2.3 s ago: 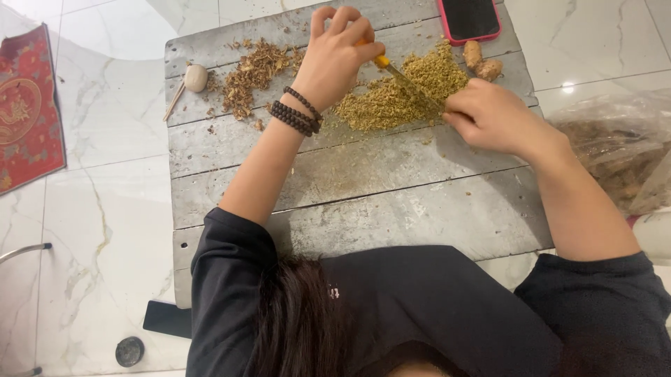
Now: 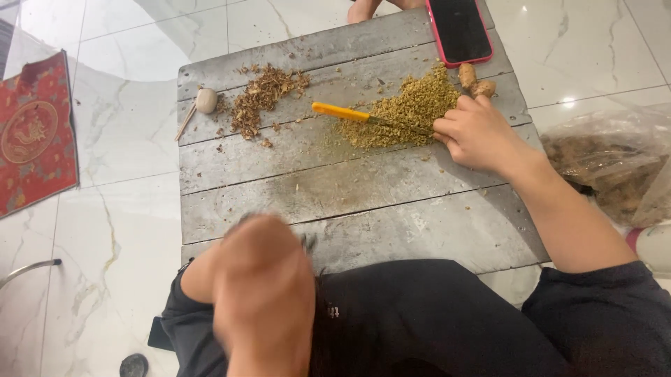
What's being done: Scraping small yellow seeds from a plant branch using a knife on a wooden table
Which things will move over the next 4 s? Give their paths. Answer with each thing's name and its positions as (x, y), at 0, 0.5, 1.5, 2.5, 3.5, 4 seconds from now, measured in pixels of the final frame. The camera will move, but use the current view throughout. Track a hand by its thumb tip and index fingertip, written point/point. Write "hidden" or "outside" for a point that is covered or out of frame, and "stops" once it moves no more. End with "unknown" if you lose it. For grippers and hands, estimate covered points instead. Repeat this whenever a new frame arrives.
left hand: (251, 213)/(251, 222) (226, 260)/(221, 259) (312, 332)/(342, 325) (364, 111)/(360, 107) (366, 110)/(364, 106) (366, 106)/(364, 102)
right hand: (436, 136)/(449, 137) (432, 141)/(446, 144) (441, 138)/(450, 141) (441, 131)/(452, 131) (452, 122)/(457, 122) (448, 123)/(456, 123)

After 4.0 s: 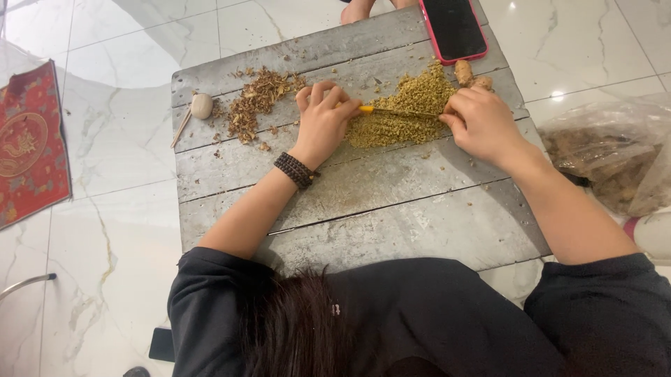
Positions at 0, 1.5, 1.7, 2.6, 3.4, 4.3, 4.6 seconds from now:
right hand: (445, 119)/(452, 118) (452, 106)/(455, 105) (453, 116)/(453, 112) (444, 127)/(449, 123) (452, 118)/(456, 114) stops

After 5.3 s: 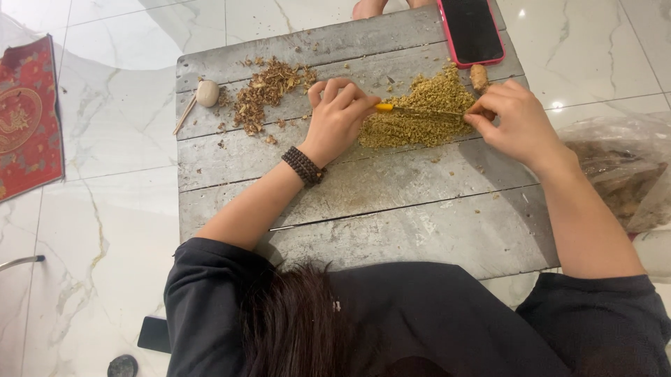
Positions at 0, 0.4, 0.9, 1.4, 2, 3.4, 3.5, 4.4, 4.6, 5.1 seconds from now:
yellow-handled knife: (402, 109) (399, 111) (400, 112) (398, 113) (401, 108) (387, 108) (387, 106) (393, 112) (397, 109) (399, 110)
left hand: (377, 110)/(378, 100) (374, 110)/(375, 100) (373, 105)/(377, 102) (376, 107)/(373, 105) (379, 102)/(379, 99) (363, 101)/(363, 95) (363, 99)/(361, 94) (368, 106)/(374, 101) (369, 100)/(377, 101) (377, 109)/(380, 99)
right hand: (468, 118)/(472, 118) (462, 123)/(470, 121) (459, 126)/(467, 125) (460, 127)/(466, 123) (458, 126)/(465, 123) (450, 122)/(456, 125) (450, 121)/(456, 123) (455, 124)/(462, 123) (451, 130)/(465, 126) (457, 128)/(462, 126)

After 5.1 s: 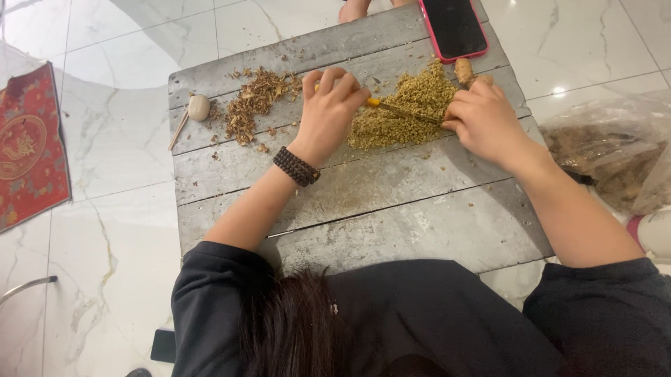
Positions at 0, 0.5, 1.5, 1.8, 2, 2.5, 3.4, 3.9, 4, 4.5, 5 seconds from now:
yellow-handled knife: (387, 106) (388, 104) (393, 101) (384, 104) (373, 102) (368, 118) (373, 116) (373, 118) (374, 116) (370, 122) (374, 115)
left hand: (364, 107)/(366, 96) (359, 104)/(365, 97) (369, 96)/(367, 89) (360, 96)/(357, 90) (348, 97)/(343, 93) (344, 113)/(342, 115) (346, 122)/(353, 107) (343, 120)/(355, 108) (351, 116)/(354, 106) (342, 125)/(352, 114) (344, 115)/(353, 107)
right hand: (447, 120)/(452, 118) (451, 117)/(459, 115) (454, 116)/(461, 117) (447, 118)/(453, 117) (438, 114)/(440, 113) (433, 125)/(437, 122) (427, 117)/(444, 67) (429, 116)/(451, 59) (428, 118)/(449, 61) (426, 119)/(458, 51) (427, 118)/(455, 56)

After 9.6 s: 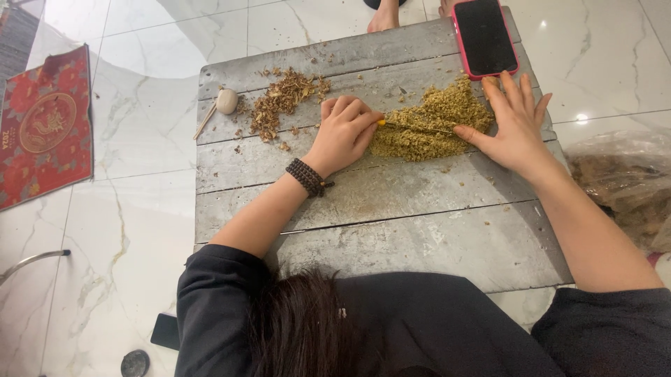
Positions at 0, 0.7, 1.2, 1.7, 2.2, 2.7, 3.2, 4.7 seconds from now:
right hand: (457, 132)/(484, 81) (452, 134)/(474, 85) (453, 129)/(465, 126) (461, 129)/(466, 129) (453, 141)/(463, 142) stops

